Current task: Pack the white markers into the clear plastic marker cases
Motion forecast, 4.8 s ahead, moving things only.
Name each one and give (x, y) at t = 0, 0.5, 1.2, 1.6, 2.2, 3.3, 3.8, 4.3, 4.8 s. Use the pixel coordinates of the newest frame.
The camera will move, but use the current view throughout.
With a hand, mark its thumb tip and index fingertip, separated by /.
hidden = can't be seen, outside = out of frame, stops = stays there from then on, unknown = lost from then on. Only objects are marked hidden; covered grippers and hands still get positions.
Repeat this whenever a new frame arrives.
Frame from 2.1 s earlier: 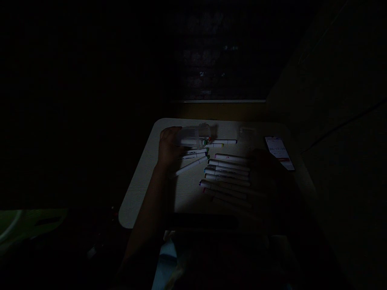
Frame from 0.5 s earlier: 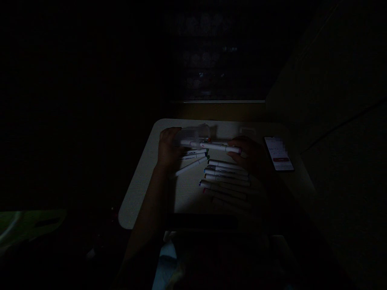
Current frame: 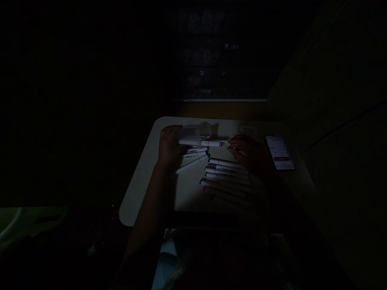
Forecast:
white marker with pink ends: (201, 143) (192, 142) (189, 142) stops
white marker with dark blue ends: (223, 140) (223, 140) (223, 140) (223, 140) (223, 140) (226, 142) (232, 127) (227, 136) (218, 136)
right hand: (231, 149)/(226, 147) (231, 152)/(226, 151) (213, 163)/(204, 155) (211, 164)/(201, 155) (242, 150)/(238, 145) (237, 146)/(235, 144) (255, 134)/(252, 132) (254, 137)/(249, 134) (234, 140)/(230, 138)

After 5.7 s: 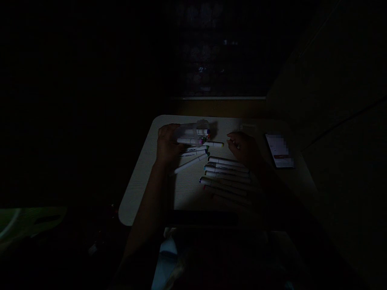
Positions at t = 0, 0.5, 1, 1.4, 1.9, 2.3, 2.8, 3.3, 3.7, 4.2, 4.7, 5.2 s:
white marker with dark ends: (229, 163) (229, 163) (229, 161) (231, 161) (234, 149) (236, 145) (227, 132) (216, 136) (214, 136) (210, 136) (206, 136) (203, 135)
right hand: (229, 142)/(225, 137) (232, 157)/(228, 154) (235, 162)/(233, 161) (242, 162)/(241, 160) (247, 147)/(244, 144) (251, 139)/(248, 134) (244, 135)/(243, 132) (231, 142)/(230, 136) (231, 141)/(230, 138) (229, 142)/(226, 138) (230, 143)/(225, 141) (227, 146)/(221, 143)

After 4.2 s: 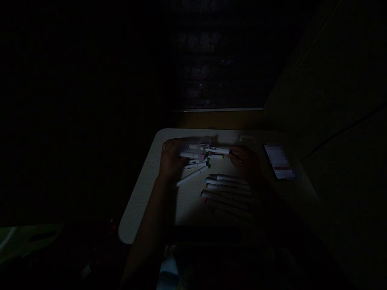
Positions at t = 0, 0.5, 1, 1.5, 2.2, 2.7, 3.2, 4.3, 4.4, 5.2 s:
white marker with dark ends: (211, 150) (208, 150) (205, 149) (198, 149) (196, 148) (196, 148) (196, 148) hidden hidden hidden
white marker with yellow ends: (214, 156) (214, 156) (214, 156) (214, 156) (215, 157) (218, 153) (239, 147) (215, 152) (213, 152) (195, 149)
right hand: (230, 155)/(227, 151) (231, 156)/(226, 154) (228, 159)/(223, 156) (228, 159)/(220, 154) (226, 156)/(221, 154) (224, 156)/(224, 156) (259, 140)/(257, 142) (230, 156)/(228, 152) stops

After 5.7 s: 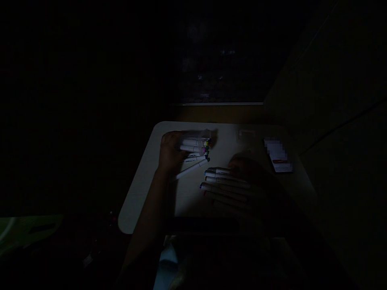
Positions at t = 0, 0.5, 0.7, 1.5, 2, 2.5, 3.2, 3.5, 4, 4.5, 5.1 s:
white marker with gray ends: (228, 172) (226, 170) (229, 165) (242, 145) (218, 148) (207, 147) (193, 146) (193, 146) (193, 146) (193, 146) hidden
white marker with light blue ends: (227, 177) (227, 177) (227, 177) (227, 177) (227, 177) (227, 177) (227, 177) (227, 177) (227, 174) (232, 162) (233, 142)
right hand: (231, 172)/(228, 169) (229, 171)/(225, 168) (237, 170)/(234, 167) (250, 149)/(248, 147) (225, 152)/(223, 146) (225, 150)/(223, 147) (226, 155)/(223, 154) (232, 172)/(231, 170) (231, 171)/(232, 168) (241, 164)/(240, 162) (247, 143)/(247, 141)

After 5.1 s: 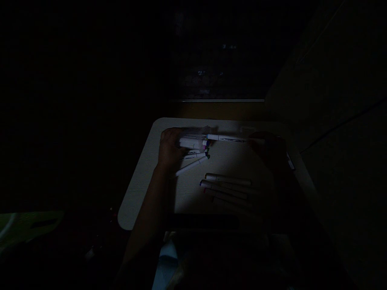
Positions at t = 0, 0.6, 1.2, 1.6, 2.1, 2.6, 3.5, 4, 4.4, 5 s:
white marker with light blue ends: (233, 139) (219, 136) (199, 134) (198, 134) (199, 134) (199, 134) (198, 134) (198, 133) hidden hidden
white marker with olive ends: (229, 179) (229, 179) (229, 179) (229, 179) (229, 179) (229, 178) (238, 151) (249, 136) (223, 136) (220, 136)
right hand: (248, 140)/(248, 138) (226, 140)/(224, 136) (230, 147)/(226, 146) (233, 170)/(231, 162) (248, 181)/(235, 174) (232, 181)/(234, 176) (246, 151)/(244, 148) (268, 131)/(267, 132) (234, 138)/(234, 134) (234, 139)/(231, 133)

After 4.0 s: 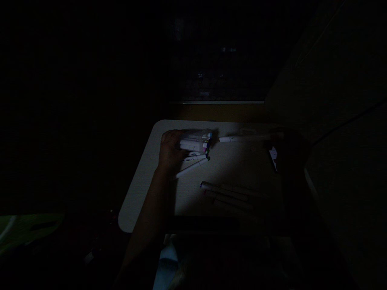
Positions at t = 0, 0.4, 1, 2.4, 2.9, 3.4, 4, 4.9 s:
white marker with olive ends: (249, 138) (223, 138) (220, 138) (198, 136) (199, 135) (198, 135) (198, 136) hidden
white marker with pale yellow ends: (243, 192) (243, 192) (243, 192) (241, 191) (238, 184) (240, 160) (239, 139) (211, 140)
right hand: (268, 133)/(267, 134) (235, 140)/(235, 136) (234, 141)/(231, 135) (229, 182)/(228, 185) (229, 177)/(226, 173) (243, 152)/(237, 142) (266, 133)/(262, 130) (232, 146)/(228, 142)

